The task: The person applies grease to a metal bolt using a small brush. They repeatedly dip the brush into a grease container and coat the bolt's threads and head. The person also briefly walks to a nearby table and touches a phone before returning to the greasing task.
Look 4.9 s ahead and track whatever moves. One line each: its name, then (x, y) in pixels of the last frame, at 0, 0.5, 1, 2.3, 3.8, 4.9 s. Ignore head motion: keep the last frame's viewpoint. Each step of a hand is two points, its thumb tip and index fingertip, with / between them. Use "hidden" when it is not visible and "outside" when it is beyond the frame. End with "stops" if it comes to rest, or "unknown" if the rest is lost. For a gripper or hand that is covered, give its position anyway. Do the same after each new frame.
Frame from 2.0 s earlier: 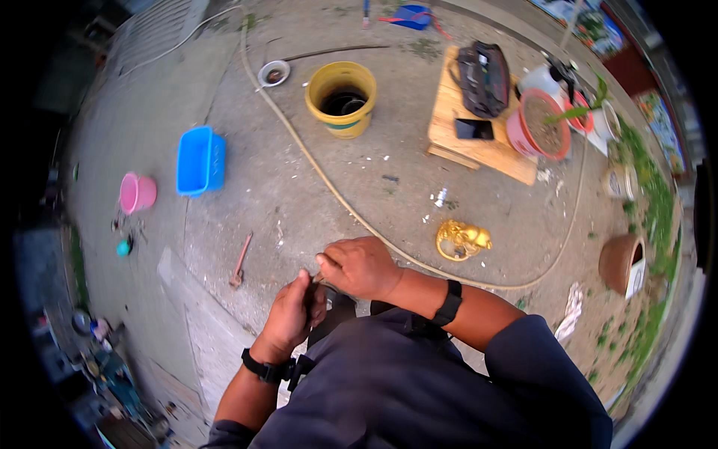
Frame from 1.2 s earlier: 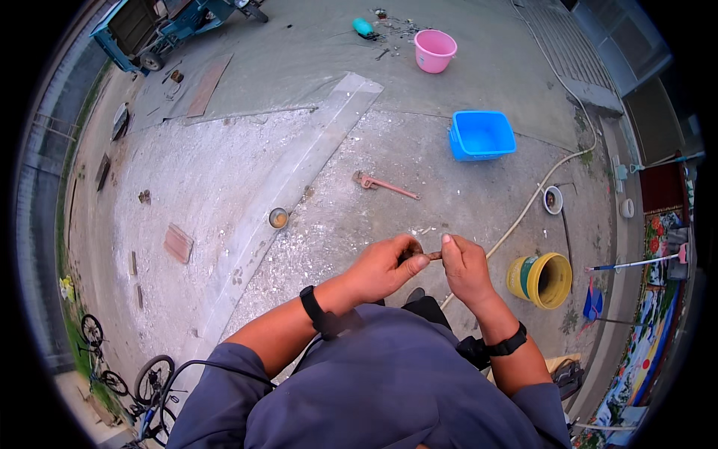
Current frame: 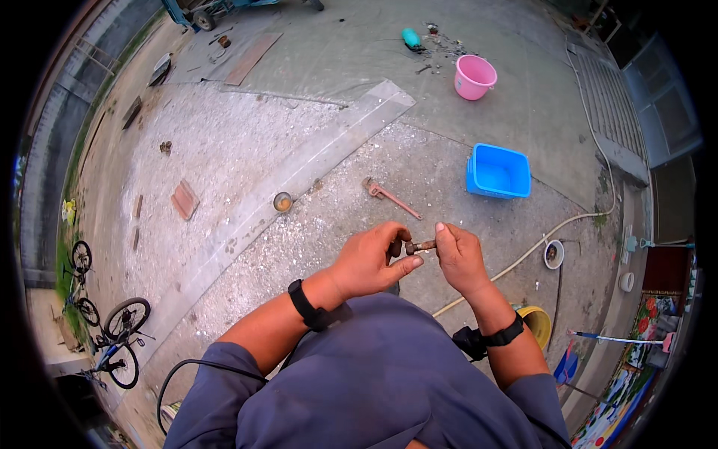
rusty metal bolt with nut: (424, 246) (424, 251) (425, 262) (464, 402) (474, 400) (465, 364)
left hand: (418, 250)/(404, 250) (417, 262)/(406, 250) (417, 267)/(418, 251) (461, 402)/(468, 396) (479, 401)/(472, 396) (472, 357)/(455, 355)
right hand: (438, 228)/(438, 245) (440, 233)/(439, 248) (450, 253)/(436, 262) (471, 410)/(458, 400) (482, 406)/(469, 397) (480, 372)/(463, 363)

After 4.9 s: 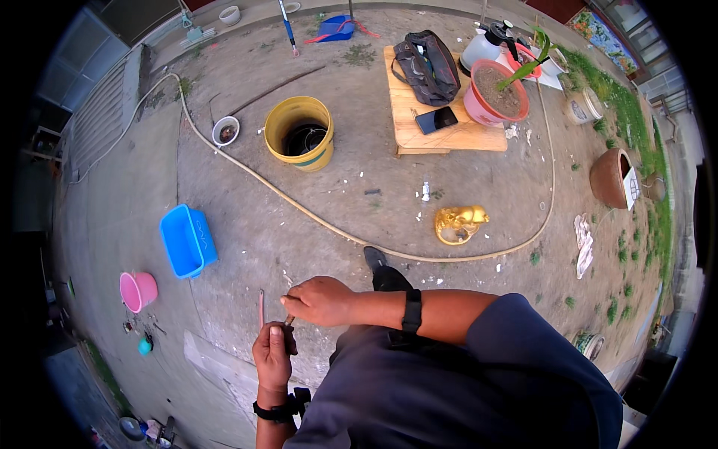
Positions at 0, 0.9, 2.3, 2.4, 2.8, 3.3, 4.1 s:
rusty metal bolt with nut: (289, 320) (249, 394) outside outside outside outside outside
left hand: (275, 326)/(289, 332) (245, 406)/(261, 404) outside outside outside outside outside
right hand: (286, 301)/(294, 314) (236, 384)/(248, 380) outside outside outside outside outside

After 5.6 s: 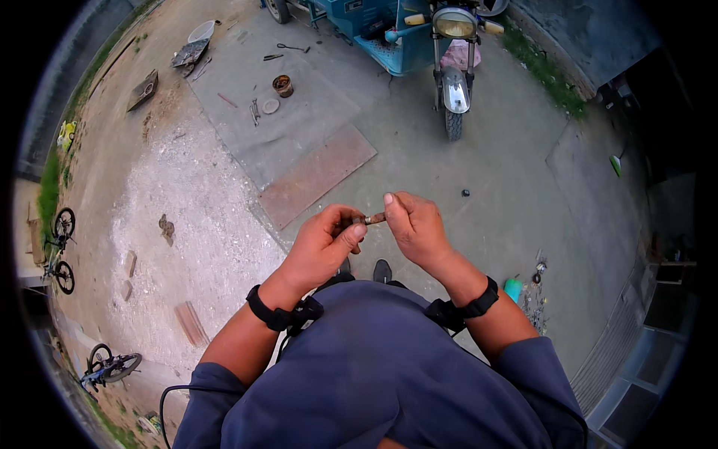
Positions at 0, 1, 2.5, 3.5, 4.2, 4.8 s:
rusty metal bolt with nut: (377, 219) (339, 212) (329, 195) (316, 193) (316, 194) (313, 189)
left hand: (359, 224)/(362, 221) (327, 222)/(324, 212) (313, 203)/(314, 199) (303, 194)/(313, 202) (309, 199)/(311, 198) (296, 184)/(312, 204)
right hand: (386, 202)/(388, 217) (349, 190)/(356, 210) (338, 175)/(345, 196) (320, 172)/(334, 191) (323, 172)/(336, 190) (316, 171)/(333, 186)

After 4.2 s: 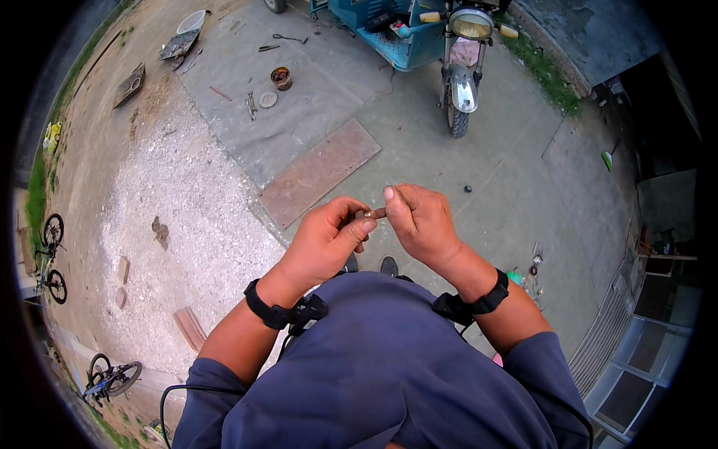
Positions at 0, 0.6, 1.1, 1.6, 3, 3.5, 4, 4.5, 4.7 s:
rusty metal bolt with nut: (377, 214) (377, 211) (377, 205) (379, 190) (378, 216) (448, 211) (549, 196) (566, 175) (557, 145)
left hand: (371, 221)/(369, 218) (359, 206)/(372, 225) (366, 216)/(365, 213) (372, 235)/(350, 148) (373, 229)/(363, 211) (453, 218)/(441, 209) (551, 199)/(540, 202) (568, 170)/(559, 175) (556, 137)/(547, 153)
right hand: (388, 192)/(396, 210) (385, 193)/(398, 207) (387, 181)/(387, 203) (394, 165)/(396, 198) (389, 189)/(396, 221) (459, 191)/(454, 219) (557, 183)/(550, 200) (572, 167)/(564, 182) (565, 136)/(561, 150)

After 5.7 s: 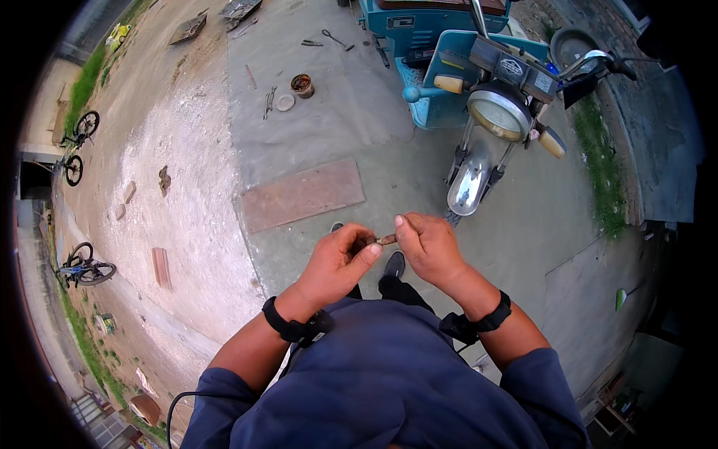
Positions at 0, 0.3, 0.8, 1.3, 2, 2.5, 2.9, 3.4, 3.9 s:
rusty metal bolt with nut: (387, 240) (317, 188) (243, 111) (242, 61) (226, 43) (223, 43) (224, 44) (227, 47) (227, 51)
left hand: (378, 248)/(373, 244) (303, 185)/(312, 196) (233, 113)/(240, 123) (234, 62)/(238, 71) (219, 45)/(220, 53) (215, 45)/(217, 51) (216, 45)/(218, 50) (218, 48)/(220, 55) (218, 52)/(220, 60)
right hand: (396, 221)/(403, 235) (320, 168)/(335, 181) (246, 95)/(257, 106) (247, 53)/(252, 57) (229, 39)/(234, 36) (226, 40)/(230, 38) (228, 40)/(233, 43) (230, 44)/(234, 44) (229, 48)/(233, 47)

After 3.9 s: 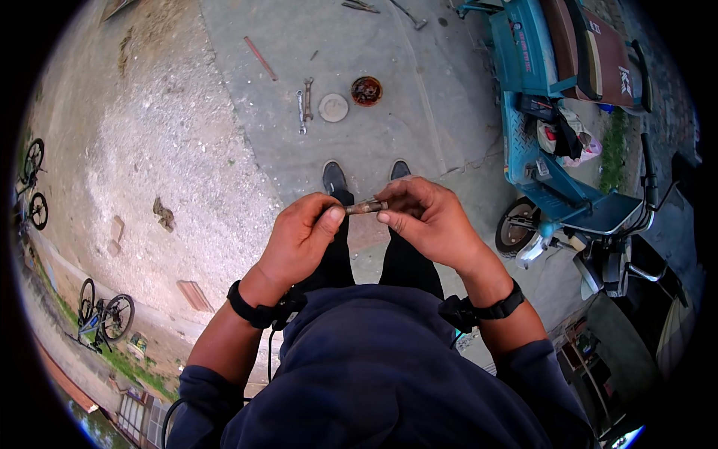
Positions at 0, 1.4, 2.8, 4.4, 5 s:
rusty metal bolt with nut: (365, 208) (407, 79) (399, 66) (386, 74) (384, 73)
small thin grease brush: hidden (353, 102) (353, 97) (382, 85) (375, 79)
left hand: (340, 211)/(339, 213) (352, 104)/(342, 110) (352, 99)/(346, 100) (374, 94)/(374, 97) (373, 92)/(372, 96)
right hand: (383, 217)/(381, 198) (417, 85)/(416, 81) (408, 71)/(406, 69) (397, 79)/(393, 77) (395, 78)/(391, 75)

